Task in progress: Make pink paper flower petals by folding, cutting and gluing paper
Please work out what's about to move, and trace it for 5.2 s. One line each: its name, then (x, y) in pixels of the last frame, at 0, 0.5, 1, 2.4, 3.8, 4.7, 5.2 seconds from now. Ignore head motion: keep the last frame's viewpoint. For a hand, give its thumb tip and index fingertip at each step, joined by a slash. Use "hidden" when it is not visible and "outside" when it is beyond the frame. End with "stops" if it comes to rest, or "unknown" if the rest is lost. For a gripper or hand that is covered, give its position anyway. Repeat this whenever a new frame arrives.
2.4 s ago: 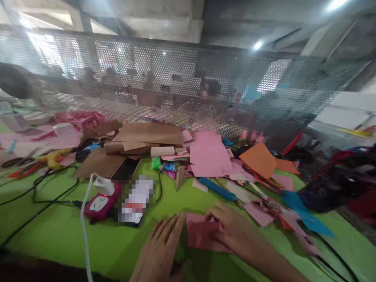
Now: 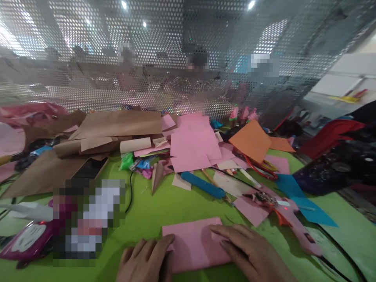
creased pink paper square: (196, 244) (195, 243) (194, 241) (195, 244) (199, 227) (193, 210) (200, 197)

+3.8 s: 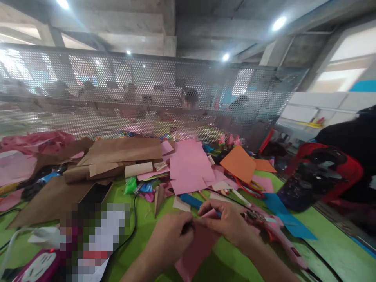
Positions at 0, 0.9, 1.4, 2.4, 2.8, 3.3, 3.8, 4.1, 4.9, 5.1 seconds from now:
creased pink paper square: (198, 244) (193, 227) (198, 215) (187, 223) (193, 234) (212, 221) (198, 208) (197, 209) (200, 220) (199, 218)
left hand: (188, 229)/(187, 235) (189, 206)/(184, 218) (184, 201)/(184, 201) (204, 238)/(189, 188) (204, 231)/(182, 186) (218, 264)/(196, 194) (181, 204)/(181, 196) (181, 202)/(182, 197) (174, 202)/(174, 200) (169, 195)/(171, 193)
right hand: (197, 219)/(200, 215) (208, 208)/(201, 205) (201, 213)/(200, 214) (193, 240)/(210, 249) (196, 245)/(195, 250) (210, 214)/(224, 233) (219, 202)/(214, 192) (218, 202)/(214, 195) (223, 203)/(223, 199) (224, 204)/(224, 204)

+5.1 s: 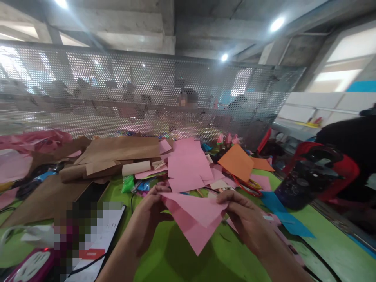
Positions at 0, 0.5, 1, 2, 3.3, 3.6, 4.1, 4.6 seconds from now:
creased pink paper square: (196, 215) (189, 203) (191, 217) (201, 230) (186, 208) (180, 201) (197, 219) (206, 240)
left hand: (166, 192)/(168, 191) (178, 198)/(175, 186) (184, 201)/(185, 204) (190, 215)/(189, 227) (178, 200)/(177, 208) (173, 195)/(171, 203) (188, 208)/(186, 221) (193, 227)/(188, 239)
right hand: (221, 201)/(221, 201) (216, 208)/(207, 204) (207, 208)/(202, 200) (203, 209)/(206, 213) (199, 211)/(208, 223) (201, 210)/(206, 221) (203, 208)/(204, 211) (209, 202)/(213, 212)

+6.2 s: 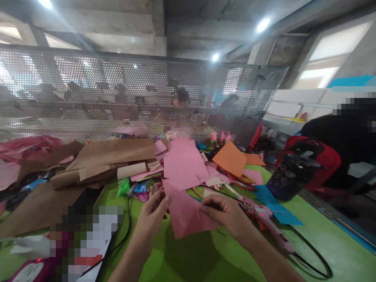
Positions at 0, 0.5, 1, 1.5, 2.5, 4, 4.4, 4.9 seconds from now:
creased pink paper square: (187, 214) (183, 195) (194, 193) (200, 206) (200, 218) (202, 203) (204, 202) (208, 205)
left hand: (173, 195)/(174, 197) (164, 190)/(164, 188) (175, 203)/(173, 190) (176, 205)/(184, 206) (182, 207)/(187, 209) (192, 217)/(192, 202) (197, 227)/(188, 194) (181, 219)/(189, 194)
right hand: (200, 206)/(201, 212) (214, 193)/(214, 192) (206, 195)/(207, 190) (198, 208)/(193, 202) (194, 218)/(187, 203) (190, 206)/(191, 212) (193, 202)/(191, 201) (194, 206)/(191, 209)

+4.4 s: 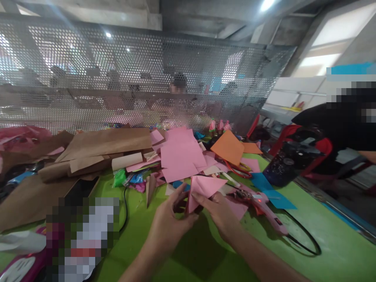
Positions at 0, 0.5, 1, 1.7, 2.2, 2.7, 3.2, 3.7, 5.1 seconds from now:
creased pink paper square: (203, 190) (207, 193) (192, 192) (201, 199) (203, 204) (194, 198) (196, 221) (196, 218) (197, 216)
left hand: (196, 214)/(187, 182) (180, 208)/(188, 183) (171, 196)/(174, 180) (170, 202)/(182, 186) (170, 197)/(169, 181) (165, 189)/(164, 177) (178, 209)/(189, 186) (185, 201)/(186, 195) (177, 192)/(177, 192)
right hand: (192, 190)/(189, 189) (193, 195)/(190, 198) (204, 187)/(212, 172) (208, 191)/(204, 182) (211, 193)/(206, 188) (210, 198)/(203, 180) (193, 205)/(190, 198) (195, 198)/(191, 200) (198, 199)/(190, 188)

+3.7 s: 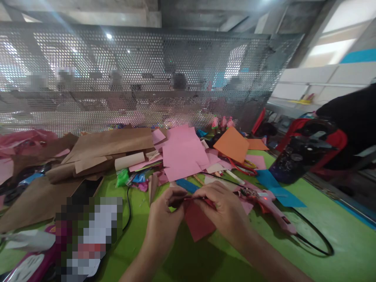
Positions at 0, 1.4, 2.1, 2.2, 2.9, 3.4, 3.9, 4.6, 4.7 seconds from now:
creased pink paper square: (199, 218) (199, 215) (199, 194) (203, 194) (207, 198) (181, 177) (198, 190) (205, 213) (204, 211)
left hand: (187, 201)/(188, 195) (178, 192)/(178, 192) (173, 187)/(171, 190) (179, 191)/(176, 194) (176, 199)/(180, 190) (163, 184)/(162, 181) (164, 195)/(173, 185) (171, 198)/(184, 192) (173, 198)/(185, 194)
right hand: (197, 197)/(193, 199) (199, 199)/(191, 187) (206, 191)/(203, 174) (209, 188)/(207, 174) (214, 183)/(210, 179) (220, 185)/(222, 180) (212, 198)/(204, 188) (202, 194)/(197, 188) (201, 196)/(197, 191)

